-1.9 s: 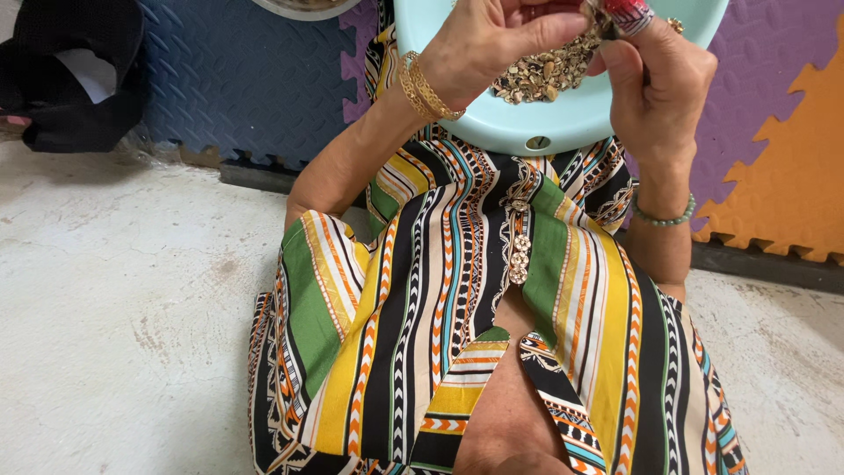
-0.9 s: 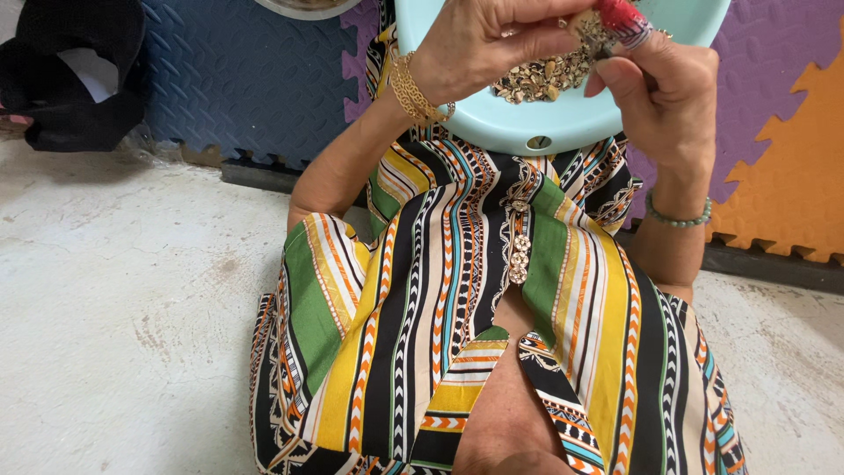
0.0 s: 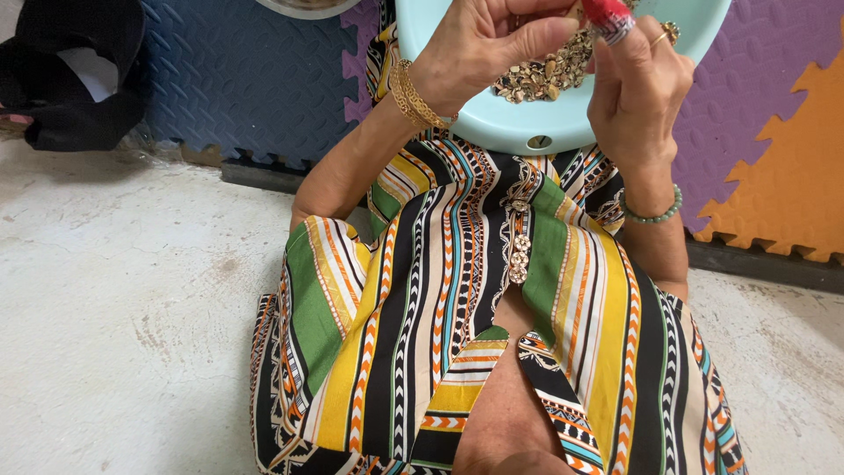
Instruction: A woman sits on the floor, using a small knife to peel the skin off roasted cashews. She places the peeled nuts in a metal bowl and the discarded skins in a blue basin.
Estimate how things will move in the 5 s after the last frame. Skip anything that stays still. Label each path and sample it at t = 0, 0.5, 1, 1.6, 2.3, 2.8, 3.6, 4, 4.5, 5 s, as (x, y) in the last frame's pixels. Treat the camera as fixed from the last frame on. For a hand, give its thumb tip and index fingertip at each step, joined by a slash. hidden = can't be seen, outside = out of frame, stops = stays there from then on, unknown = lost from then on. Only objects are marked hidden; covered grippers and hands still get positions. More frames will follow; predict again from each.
small knife: (592, 32) (598, 37) (590, 45) (590, 46) (593, 45) (596, 43) (605, 48) (592, 49) (584, 43) (589, 39)
left hand: (571, 36)/outside (563, 25)/(579, 8) (572, 35)/(569, 6) (571, 33)/(577, 1) (572, 32)/(580, 2) (566, 37)/(578, 8) (562, 38)/(568, 16) (562, 26)/(572, 5) (562, 19)/outside (560, 27)/(571, 6)
right hand: (609, 46)/(601, 12) (610, 52)/(610, 19) (596, 60)/(597, 10) (600, 57)/(601, 5) (599, 60)/(587, 25) (604, 55)/(588, 25) (614, 59)/(605, 12) (603, 61)/(594, 13) (592, 56)/(579, 68) (601, 52)/(591, 22)

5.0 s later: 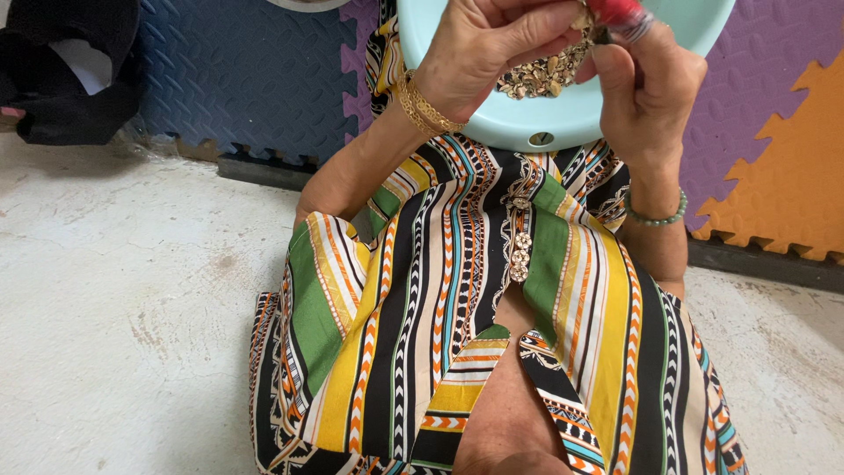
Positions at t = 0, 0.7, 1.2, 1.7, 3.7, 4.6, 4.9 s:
small knife: (597, 34) (591, 31) (628, 24) (631, 33) outside (646, 35) (649, 33)
left hand: (569, 21)/(580, 0) (572, 16)/outside (569, 23)/(586, 6) (561, 9)/(590, 5) outside (628, 24)/outside (633, 24)/outside
right hand: (609, 47)/(599, 17) (600, 32)/(591, 7) (633, 33)/(622, 17) (640, 45)/(623, 5) (679, 14)/outside (652, 56)/outside (654, 54)/outside

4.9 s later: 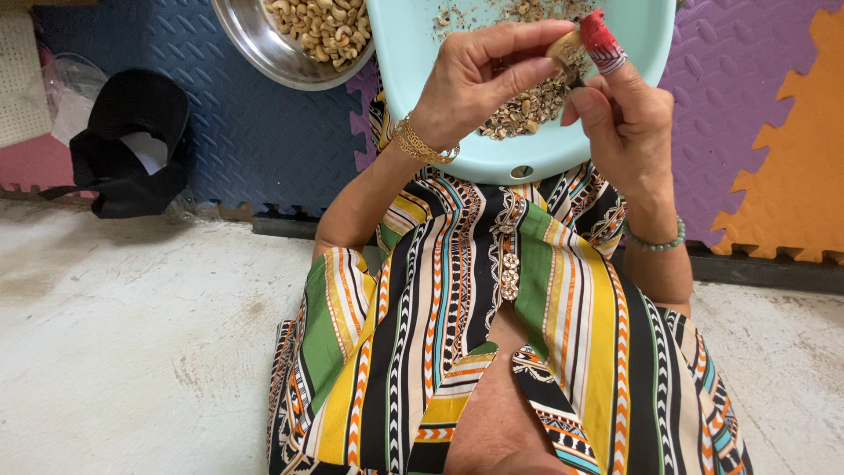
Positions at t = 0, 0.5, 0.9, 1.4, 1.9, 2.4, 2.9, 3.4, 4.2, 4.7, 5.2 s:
small knife: (574, 78) (567, 76) (558, 70) (557, 66) (559, 86) (554, 78) (551, 62) (538, 61) (547, 79) (546, 83) (545, 72)
roasted cashew: (563, 45) (557, 50) (547, 44) (542, 36) (542, 54) (540, 52) (528, 35) (520, 37) (530, 47) (532, 48) (526, 49)
left hand: (551, 74)/(569, 33) (550, 79)/(560, 38) (545, 70)/(549, 31) (539, 65)/(542, 24) (526, 71)/(543, 42) (529, 65)/(542, 35) (525, 46)/(531, 14) (522, 54)/(511, 20) (519, 56)/(536, 23) (520, 57)/(536, 24) (516, 56)/(529, 23)
right hand: (582, 93)/(581, 47) (574, 91)/(571, 60) (562, 77)/(561, 40) (567, 78)/(558, 77) (571, 99)/(573, 34) (557, 87)/(551, 80) (568, 75)/(552, 70) (549, 70)/(539, 33) (557, 90)/(560, 32) (551, 92)/(548, 49) (547, 86)/(546, 40)

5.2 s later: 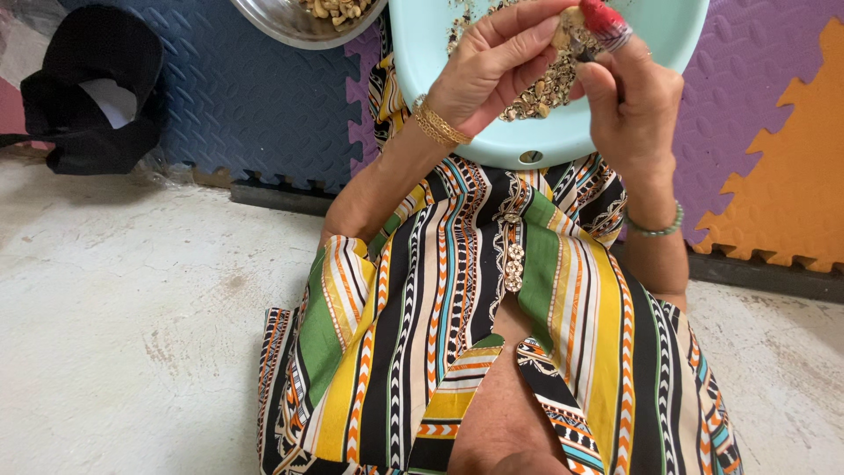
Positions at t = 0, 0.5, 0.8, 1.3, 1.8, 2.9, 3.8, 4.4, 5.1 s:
small knife: (585, 54) (604, 47) (588, 65) (588, 51) (595, 60) (587, 69) (588, 60) (587, 70) (582, 59)
roasted cashew: (568, 25) (571, 23) (570, 25) (579, 22) (575, 22) (577, 29) (576, 39) (578, 42) (571, 47)
left hand: (557, 32)/outside (560, 29)/outside (559, 35)/(582, 1) (566, 34)/(583, 3) (567, 35)/(582, 11) (561, 40)/(582, 10) (561, 48)/(584, 15) (569, 47)/(596, 17) (563, 52)/(586, 23)
right hand: (586, 70)/(591, 18) (607, 56)/(598, 31) (596, 76)/(610, 22) (590, 63)/(607, 6) (599, 68)/(594, 19) (591, 85)/(607, 21) (599, 78)/(586, 84) (594, 82)/(602, 28) (620, 76)/(585, 54)

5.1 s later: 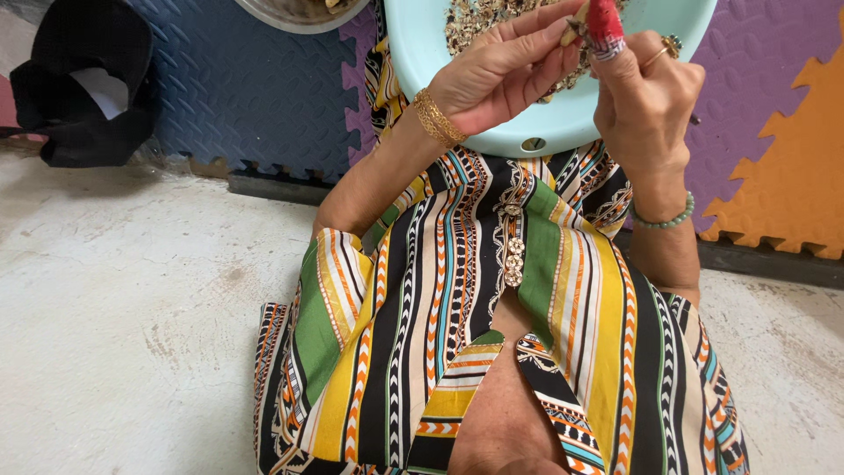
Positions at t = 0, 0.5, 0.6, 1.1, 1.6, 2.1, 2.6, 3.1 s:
small knife: (587, 40) (590, 31) (589, 28) (594, 52) (597, 52) (595, 57) (586, 46) (621, 48)
left hand: (566, 33)/outside (570, 29)/outside (566, 28)/outside (560, 32)/(574, 2) (563, 39)/(578, 4) (561, 42)/(575, 12) (557, 29)/(570, 6) (561, 27)/(582, 8)
right hand: (627, 57)/(590, 34) (618, 43)/(590, 12) (613, 51)/(591, 52) (605, 67)/(599, 34) (605, 75)/(610, 31) (605, 83)/(619, 22) (602, 49)/(587, 28) (626, 60)/(633, 36)

